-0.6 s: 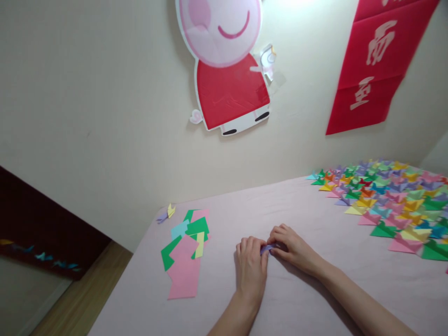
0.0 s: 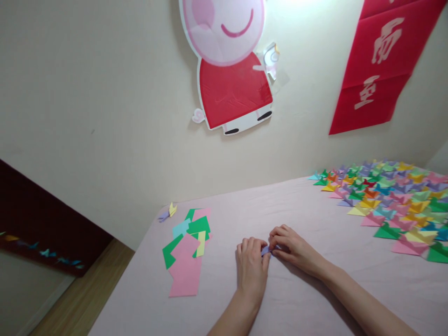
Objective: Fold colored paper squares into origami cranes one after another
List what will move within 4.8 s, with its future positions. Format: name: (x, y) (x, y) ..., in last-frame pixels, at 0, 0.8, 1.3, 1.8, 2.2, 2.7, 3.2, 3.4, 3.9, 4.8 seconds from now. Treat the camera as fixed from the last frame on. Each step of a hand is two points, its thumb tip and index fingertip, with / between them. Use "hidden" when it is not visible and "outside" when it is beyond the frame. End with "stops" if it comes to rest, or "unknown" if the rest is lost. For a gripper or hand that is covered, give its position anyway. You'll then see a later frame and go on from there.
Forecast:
purple origami crane: (266, 250) (269, 253) (268, 246) (267, 240) (264, 238) (263, 240) stops
left hand: (265, 253)/(269, 250) (267, 251)/(268, 253) (260, 247)/(263, 249) (260, 244)/(262, 247) (262, 244)/(265, 243) (264, 242)/(264, 251) (264, 240)/(264, 246) (263, 240)/(263, 246) (259, 241)/(260, 244) (258, 238)/(259, 241)
right hand: (272, 249)/(272, 255) (269, 246)/(275, 253) (277, 235)/(276, 237) (275, 231)/(277, 239) (266, 237)/(265, 242) (265, 238)/(267, 245) (266, 238)/(268, 244) (265, 239)/(267, 244) (261, 243)/(265, 247) (265, 242)/(270, 249)

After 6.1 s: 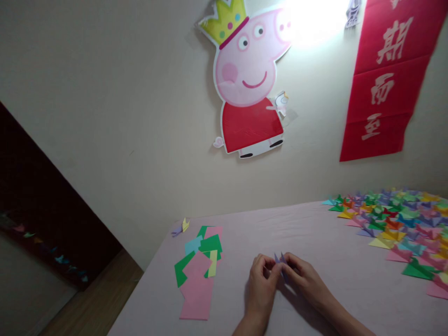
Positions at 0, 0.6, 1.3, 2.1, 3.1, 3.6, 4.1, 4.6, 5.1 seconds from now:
right hand: (279, 262)/(288, 274) (279, 262)/(284, 272) (280, 262)/(285, 270) (281, 261)/(285, 269) (280, 266)/(278, 270) (281, 266)/(279, 270) (282, 268)/(279, 271) stops

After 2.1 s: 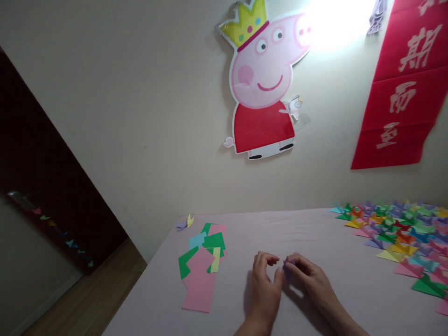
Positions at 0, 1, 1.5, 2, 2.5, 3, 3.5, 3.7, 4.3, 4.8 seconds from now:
left hand: (277, 271)/(279, 264) (276, 267)/(277, 273) (280, 264)/(279, 272) (282, 267)/(282, 270) (284, 272)/(283, 272) (282, 269)/(282, 274) (284, 273)/(285, 277) (283, 271)/(282, 274) (281, 263)/(279, 272) (278, 262)/(273, 272)
right hand: (286, 262)/(289, 272) (284, 268)/(282, 272) (285, 268)/(282, 272) (286, 270)/(283, 272) (285, 265)/(286, 272) (285, 265)/(286, 272) (284, 264)/(287, 274) (285, 262)/(283, 266) (287, 264)/(286, 263) (283, 268)/(283, 272)

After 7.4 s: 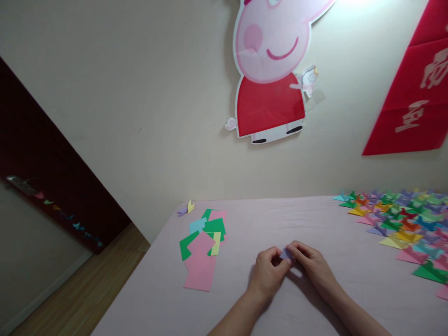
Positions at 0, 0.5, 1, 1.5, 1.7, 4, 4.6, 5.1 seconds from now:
purple origami crane: (286, 254) (285, 255) (284, 247) (285, 252) (283, 257) outside hidden hidden
left hand: (290, 261)/(288, 266) (294, 265)/(289, 269) (289, 258)/(291, 263) (285, 260)/(292, 263) (283, 261)/(290, 266) (288, 258)/(292, 259) (228, 250)/(231, 236) (197, 227)/(194, 223)
right hand: (287, 247)/(290, 259) (286, 247)/(293, 261) (290, 245)/(293, 251) (292, 248)/(293, 251) (288, 253)/(290, 257) outside (286, 255)/(283, 252) (294, 254)/(288, 253)

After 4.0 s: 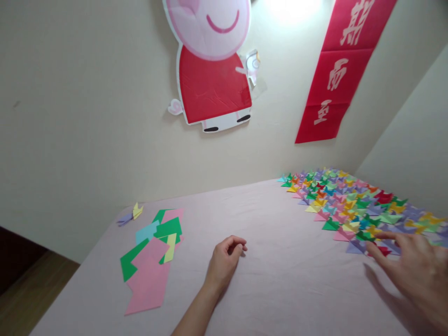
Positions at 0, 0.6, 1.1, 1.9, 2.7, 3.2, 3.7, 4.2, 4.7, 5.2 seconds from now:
green paper square: (133, 260) (133, 260) (133, 260) (124, 259) (238, 269) (242, 265) (246, 270) (251, 274) (252, 264) (252, 266)
left hand: (241, 245)/(244, 244) (182, 254)/(185, 238) (144, 236)/(140, 232) (126, 239)/(123, 238) (228, 251)/(232, 264) (223, 268)/(233, 267) (220, 274)/(230, 278) (238, 262)/(237, 275) (230, 265)/(238, 265) (238, 299)/(247, 274)
right hand: (370, 239)/(376, 236) (240, 242)/(237, 240) (246, 240)/(241, 240) (244, 240)/(241, 242) (261, 263)/(253, 256) (256, 261)/(253, 261) (264, 263)/(263, 270) (255, 255)/(263, 273) (264, 255)/(257, 258) (265, 274)/(262, 279)

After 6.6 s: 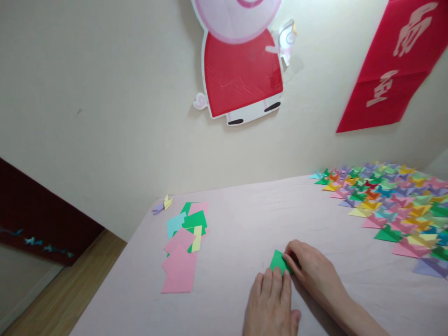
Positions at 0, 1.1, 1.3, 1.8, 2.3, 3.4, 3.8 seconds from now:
green paper square: (279, 263) (285, 264) (285, 264) (282, 266) (282, 270) (284, 294) (277, 280)
left hand: (302, 311)/(287, 274) (303, 305)/(288, 273) (305, 304)/(291, 273) (283, 312)/(266, 280) (279, 316)/(271, 270) outside/(279, 290) (281, 313)/(273, 277)
right hand: (286, 253)/(289, 260) (316, 264)/(311, 252) (310, 262)/(305, 251) (300, 266)/(291, 257) (298, 276)/(285, 274) (311, 310)/(295, 307) (287, 276)/(290, 285)

